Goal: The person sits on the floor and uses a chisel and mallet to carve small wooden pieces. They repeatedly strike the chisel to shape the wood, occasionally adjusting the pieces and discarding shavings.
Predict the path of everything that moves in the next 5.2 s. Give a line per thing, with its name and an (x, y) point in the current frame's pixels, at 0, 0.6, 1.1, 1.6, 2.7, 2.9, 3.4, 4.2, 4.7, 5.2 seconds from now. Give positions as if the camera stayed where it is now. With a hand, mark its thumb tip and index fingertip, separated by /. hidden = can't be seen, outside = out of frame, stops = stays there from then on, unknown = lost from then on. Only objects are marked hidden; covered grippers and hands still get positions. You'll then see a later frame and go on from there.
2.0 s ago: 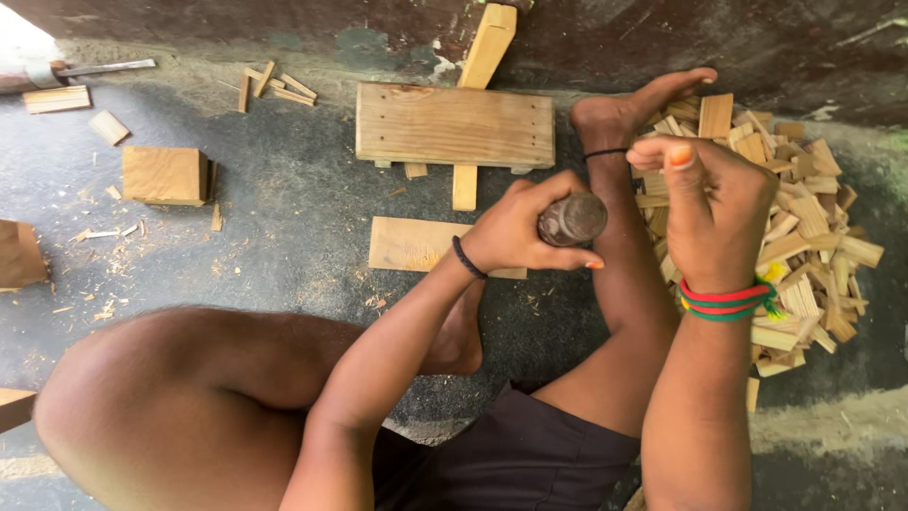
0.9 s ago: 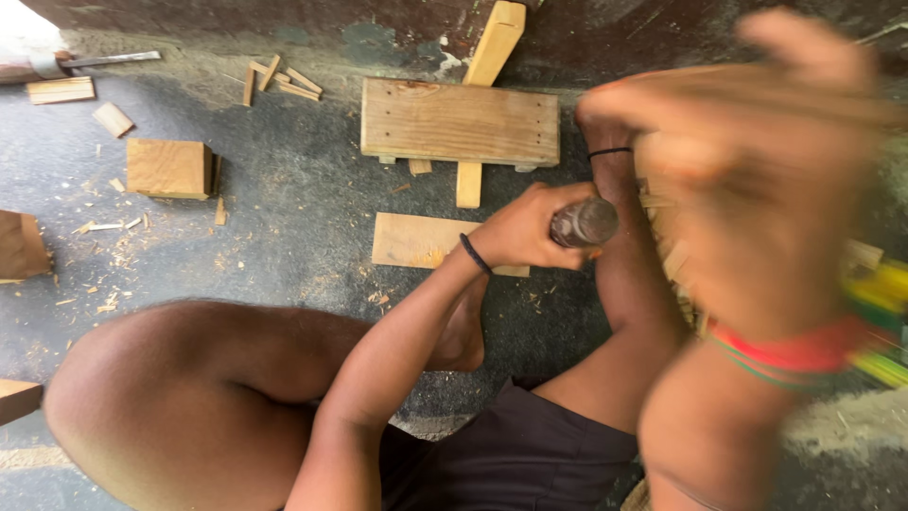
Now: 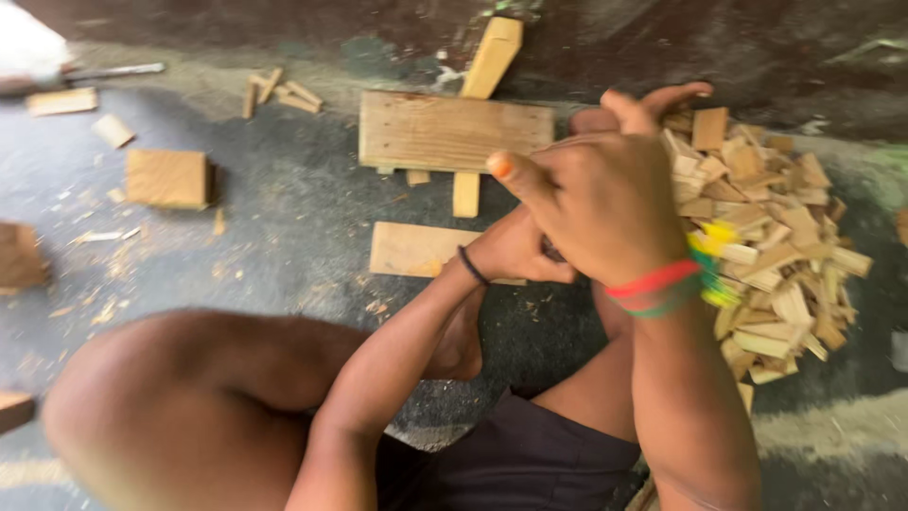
chisel with round dark wooden handle: (552, 248) (599, 214) (626, 245) (590, 222) (555, 232) (569, 239) (580, 252) (595, 253) (571, 236) (565, 229)
left hand: (570, 269)/(583, 232) (601, 255)/(606, 236) (622, 267)/(621, 226) (598, 255)/(595, 220) (568, 269)/(573, 222) (575, 268)/(580, 222) (588, 281)/(588, 244) (592, 278)/(593, 242) (580, 262)/(579, 225) (564, 265)/(575, 211)
right hand: (494, 158)/(539, 174) (685, 131)/(645, 116) (727, 152)/(678, 110) (663, 167)/(643, 132) (569, 188)/(550, 197) (633, 180)/(592, 189) (636, 174)/(610, 186) (644, 211)/(645, 167) (673, 260)/(666, 231) (485, 172)/(531, 211)

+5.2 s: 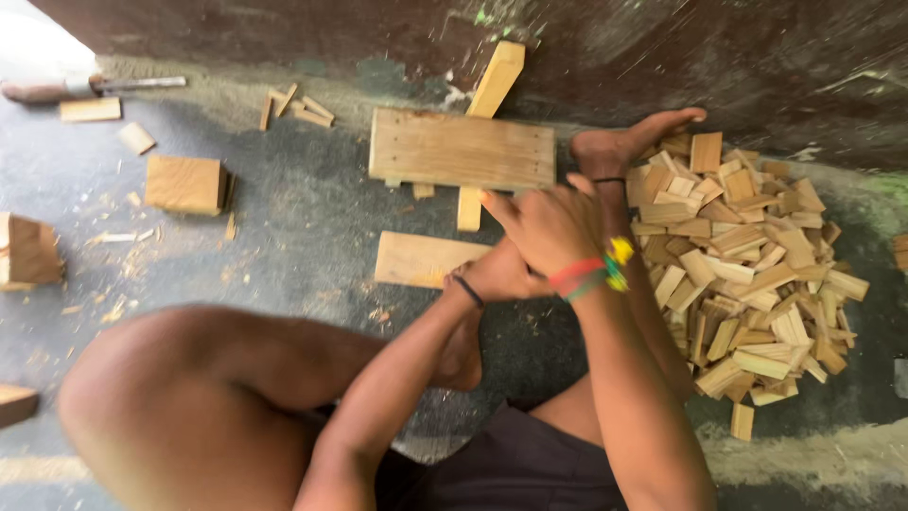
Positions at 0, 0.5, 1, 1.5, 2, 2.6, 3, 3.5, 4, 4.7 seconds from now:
chisel with round dark wooden handle: (555, 244) (549, 238) (548, 243) (504, 233) (509, 242) (562, 257) (554, 255) (543, 238) (548, 241) (556, 244)
left hand: (556, 280)/(563, 229) (563, 274)/(560, 245) (562, 271)/(552, 240) (545, 254)/(532, 235) (547, 260)/(534, 240) (575, 279)/(570, 247) (567, 278)/(560, 251) (561, 270)/(561, 243) (570, 293)/(578, 252) (566, 272)/(561, 240)
right hand: (477, 190)/(522, 228) (594, 172)/(582, 182) (568, 260)/(566, 257) (490, 283)/(494, 285) (488, 283)/(491, 284) (534, 271)/(540, 268) (564, 275)/(561, 262) (606, 222)/(600, 219) (449, 214)/(499, 236) (595, 209)/(581, 206)

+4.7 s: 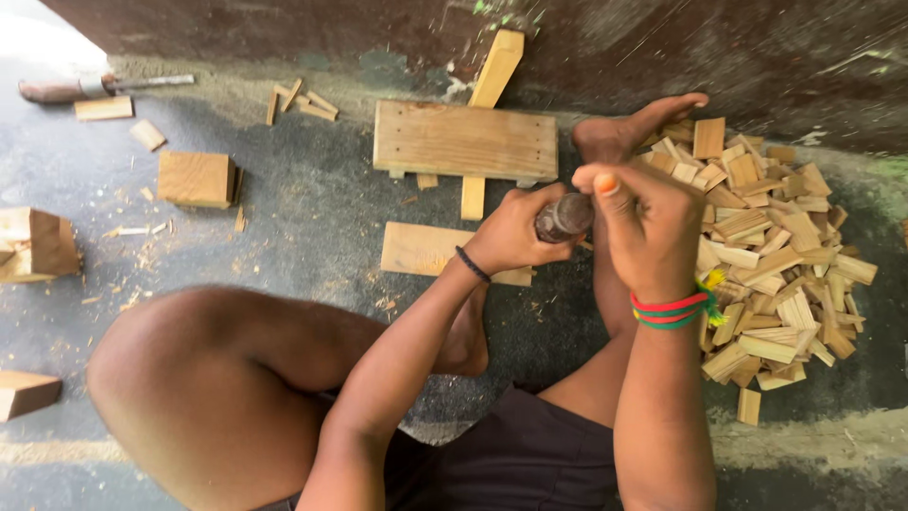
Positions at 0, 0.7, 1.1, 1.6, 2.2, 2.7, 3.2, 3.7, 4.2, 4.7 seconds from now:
chisel with round dark wooden handle: (563, 219) (568, 217) (565, 218) (538, 240) (509, 211) (420, 171) (408, 172) (406, 174) (390, 206) (405, 197)
bunch of thin split wood strips: hidden hidden hidden hidden (548, 267) (548, 267) (548, 267) (548, 267) (548, 267) (493, 210)
left hand: (572, 247)/(569, 215) (575, 241)/(565, 215) (570, 243)/(561, 216) (556, 274)/(558, 238) (534, 222)/(524, 213) (469, 177)/(449, 166) (451, 183)/(433, 176) (446, 186)/(429, 177) (449, 199)/(424, 186) (439, 209)/(415, 199)
right hand: (599, 176)/(587, 177) (630, 152)/(609, 138) (677, 159)/(628, 125) (533, 192)/(556, 221) (576, 211)/(569, 205) (516, 281)/(506, 248) (498, 260)/(502, 236) (488, 251)/(494, 244) (479, 261)/(486, 255) (472, 229)/(492, 241)

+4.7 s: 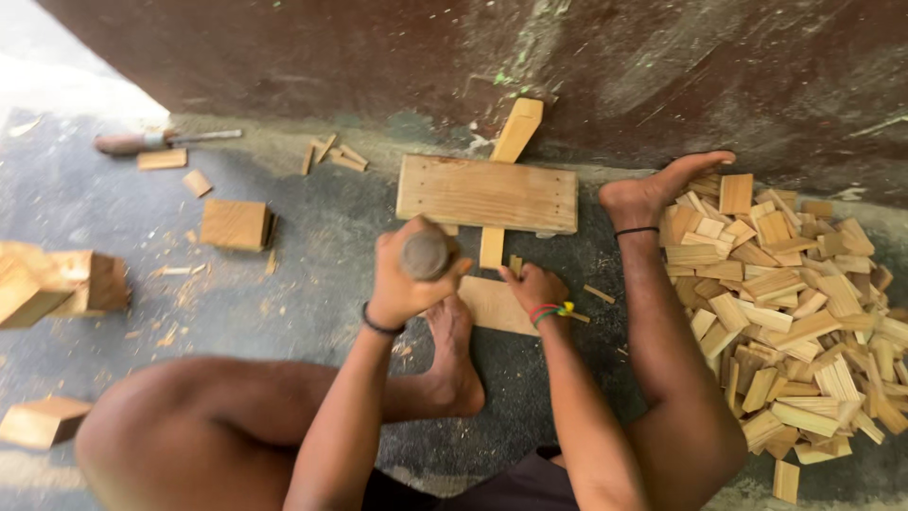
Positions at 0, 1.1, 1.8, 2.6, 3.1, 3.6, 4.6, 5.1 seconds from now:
chisel with round dark wooden handle: (427, 255) (434, 265) (405, 249) (329, 231) (335, 233) (561, 291) (540, 288) (539, 283)
bunch of thin split wood strips: (515, 265) (562, 286) (509, 266) (525, 290) (323, 164) stops
left hand: (460, 267)/(436, 258) (477, 275)/(456, 261) (442, 252)/(422, 242) (363, 227)/(334, 226) (374, 229)/(338, 223) (578, 320)/(569, 285) (554, 313)/(558, 289) (556, 310)/(553, 280)
right hand: (500, 273)/(521, 285) (550, 295)/(570, 285) (502, 275)/(519, 261) (521, 268)/(523, 273) (509, 115)/(526, 111) (714, 299)/(709, 297) (518, 242)/(520, 238) (502, 238)/(518, 223)

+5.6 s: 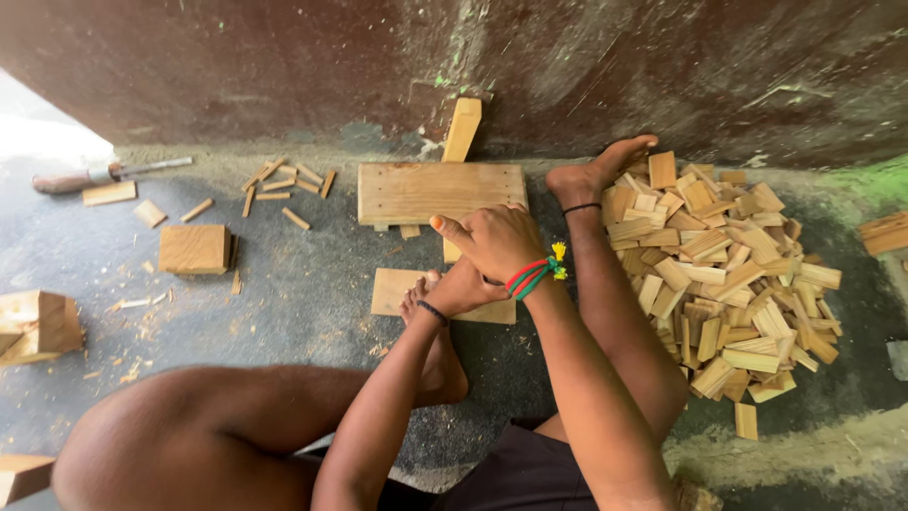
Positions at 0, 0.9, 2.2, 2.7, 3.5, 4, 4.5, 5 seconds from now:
chisel with round dark wooden handle: hidden hidden (476, 263) (472, 258) (476, 267) (469, 267) (451, 251) (460, 257)
small flat wood piece: hidden hidden hidden hidden (668, 238) (653, 223) (492, 280) (477, 296)
left hand: (514, 292)/(510, 256) (511, 292)/(505, 255) (492, 287)/(493, 271) (495, 273)/(485, 264) (495, 286)/(488, 274) (496, 286)/(487, 273) (479, 259)/(464, 246) (487, 262)/(470, 247)
right hand: (435, 223)/(479, 248) (435, 218)/(480, 243) (478, 226)/(480, 219) (485, 326)/(481, 296) (655, 231)/(671, 237) (647, 224)/(656, 217) (498, 282)/(499, 270) (476, 296)/(476, 289)

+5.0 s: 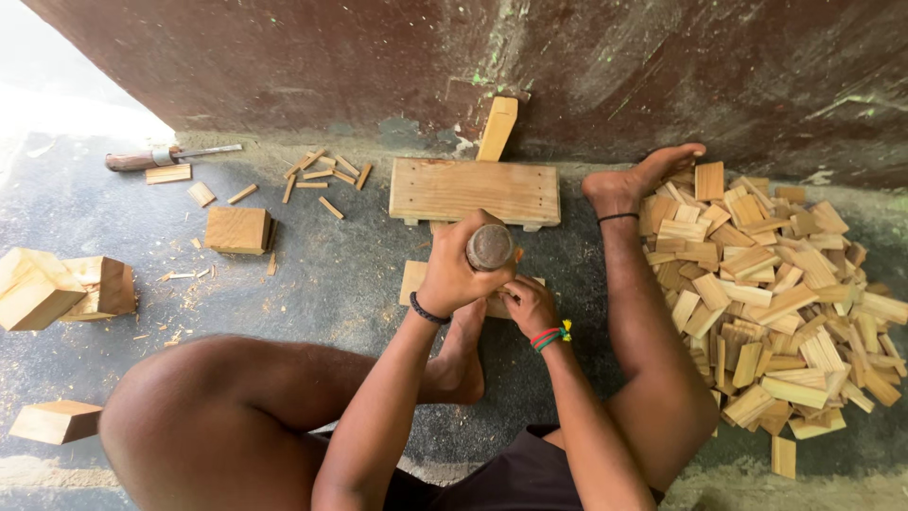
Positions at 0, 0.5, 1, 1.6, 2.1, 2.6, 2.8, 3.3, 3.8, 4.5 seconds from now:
chisel with round dark wooden handle: (488, 248) (529, 254) (580, 270) (582, 253) (596, 254) (576, 279) (586, 277) (605, 277) (593, 295) (597, 306)
left hand: (515, 255)/(499, 239) (548, 270)/(537, 240) (597, 296)/(585, 266) (597, 275)/(588, 248) (608, 282)/(602, 251) (600, 299)/(604, 269) (595, 308)/(599, 270) (604, 302)/(606, 265) (612, 314)/(619, 278) (594, 329)/(605, 290)
right hand: (503, 291)/(504, 284) (528, 290)/(529, 283) (586, 291)/(588, 281) (606, 283)/(606, 283) (705, 217)/(696, 228) (526, 185)/(527, 221) (574, 191)/(567, 206) (579, 181)/(586, 176) (548, 191)/(555, 213) (605, 213)/(587, 229)

